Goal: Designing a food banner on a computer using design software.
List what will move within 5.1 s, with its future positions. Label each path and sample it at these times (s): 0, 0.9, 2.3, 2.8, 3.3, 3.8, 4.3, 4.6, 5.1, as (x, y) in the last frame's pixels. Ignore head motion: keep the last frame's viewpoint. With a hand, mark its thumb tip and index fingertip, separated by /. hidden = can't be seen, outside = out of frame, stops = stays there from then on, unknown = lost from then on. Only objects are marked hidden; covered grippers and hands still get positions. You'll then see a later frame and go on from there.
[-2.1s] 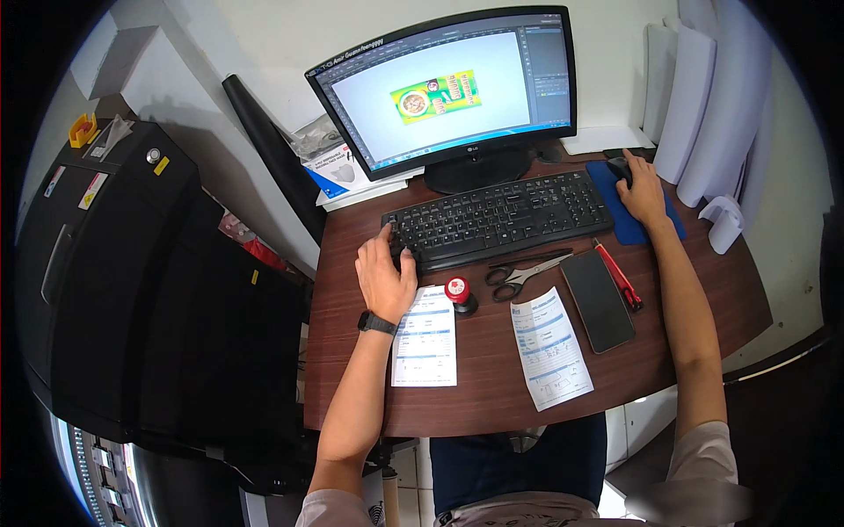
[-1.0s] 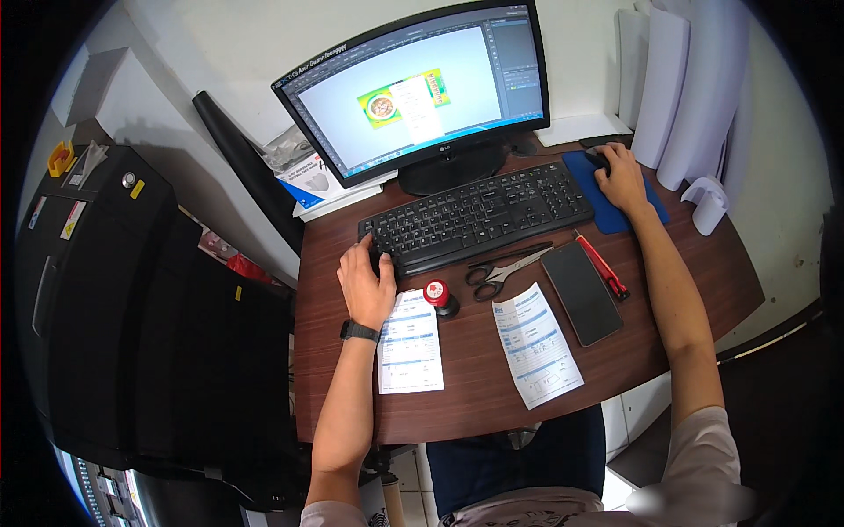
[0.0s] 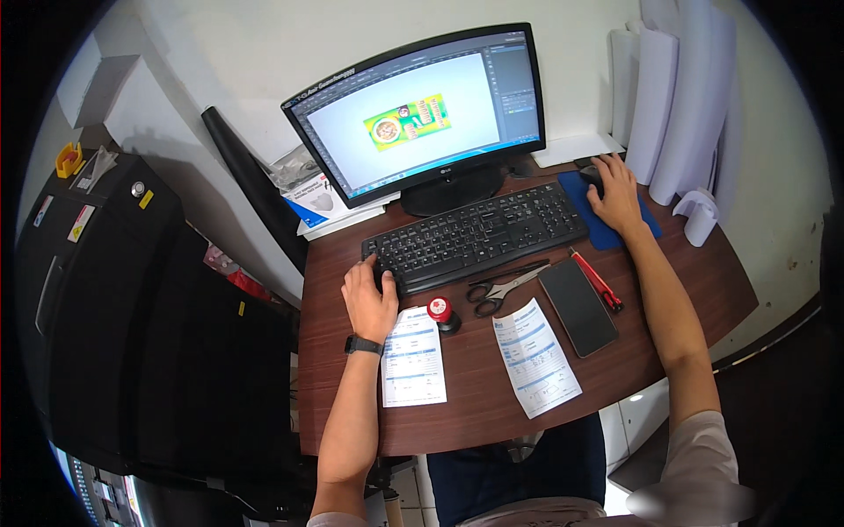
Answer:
left hand: (385, 273)/(373, 256) (390, 273)/(378, 257) (389, 273)/(378, 257) (380, 284)/(381, 264) (383, 289)/(390, 272) (385, 288)/(395, 280) (381, 282)/(381, 273) stops
right hand: (591, 189)/(595, 157) (599, 186)/(594, 165) (596, 187)/(594, 163) (596, 185)/(597, 162) (580, 180)/(579, 158) (453, 252)/(449, 235) (581, 185)/(583, 161) (587, 185)/(588, 164) (577, 206)/(581, 167)

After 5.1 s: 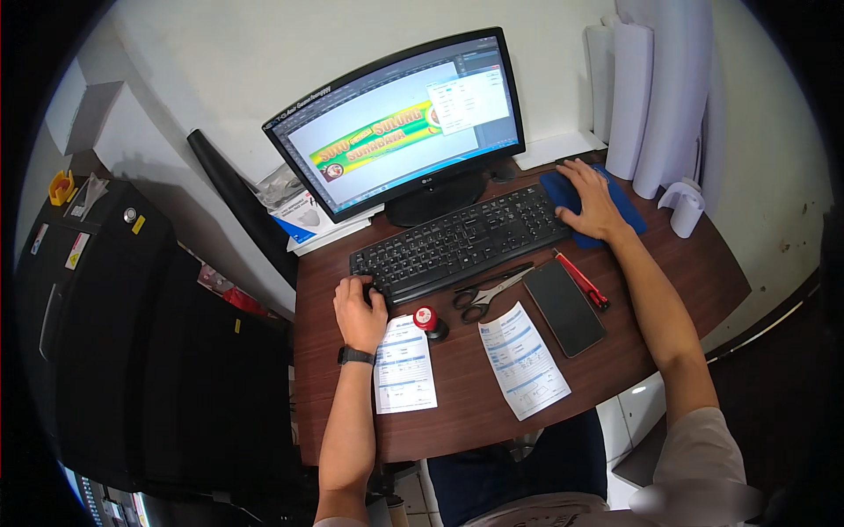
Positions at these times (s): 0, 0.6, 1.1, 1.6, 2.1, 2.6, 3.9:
right hand: (560, 206)/(562, 167) (580, 184)/(577, 161) stops

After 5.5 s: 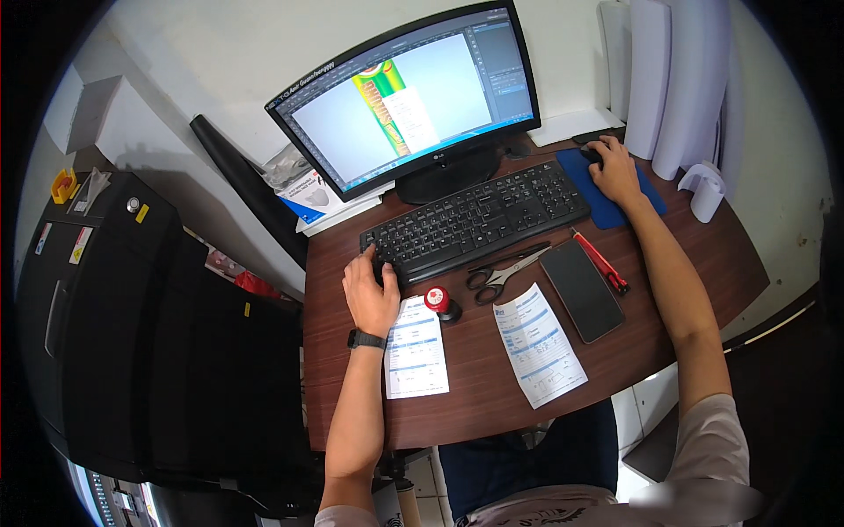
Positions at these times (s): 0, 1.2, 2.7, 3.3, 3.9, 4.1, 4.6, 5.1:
right hand: (596, 165)/(591, 143) (599, 164)/(594, 141) (600, 164)/(595, 144) (592, 172)/(593, 134) (592, 190)/(585, 138) (590, 182)/(589, 133) (586, 179)/(585, 134) (595, 164)/(592, 138)

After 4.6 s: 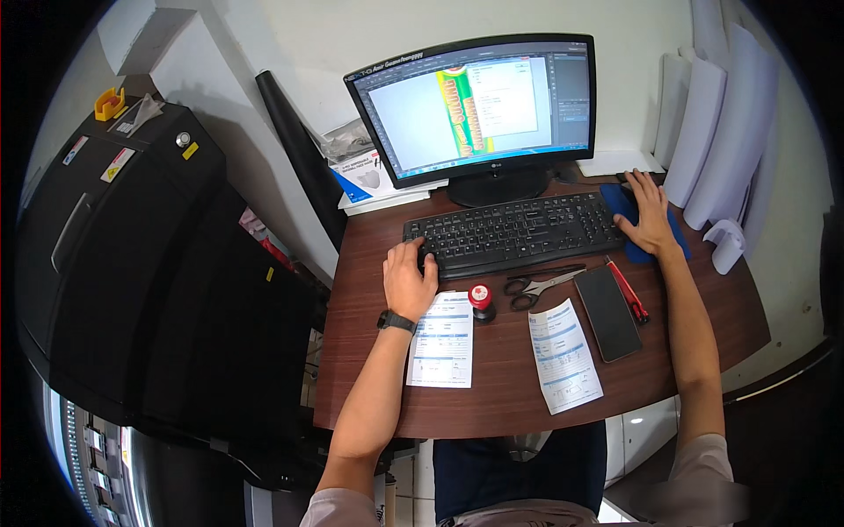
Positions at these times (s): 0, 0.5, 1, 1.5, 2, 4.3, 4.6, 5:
right hand: (622, 215)/(630, 173) (632, 203)/(633, 179) stops

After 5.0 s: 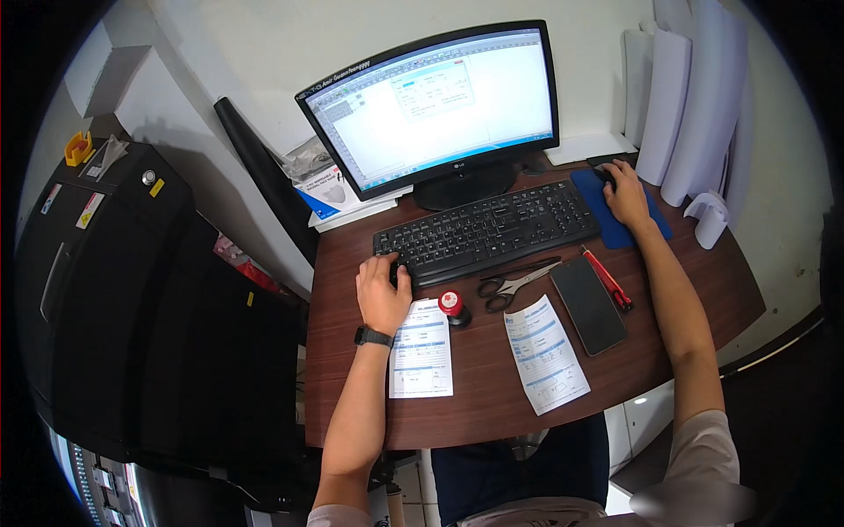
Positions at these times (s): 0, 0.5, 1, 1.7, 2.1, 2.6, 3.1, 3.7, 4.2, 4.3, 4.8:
left hand: (400, 268)/(396, 256) (400, 267)/(395, 255) (397, 264)/(390, 253) (392, 263)/(384, 252) (392, 263)/(385, 252) (378, 267)/(376, 255) (375, 265)/(369, 248) (372, 259)/(370, 247) (373, 255)/(361, 247) stops
right hand: (609, 184)/(606, 164) (610, 184)/(608, 163) (578, 227)/(570, 212) (578, 226)/(577, 222) (582, 227)/(575, 217) (577, 231)/(567, 220) (585, 222)/(577, 210) stops

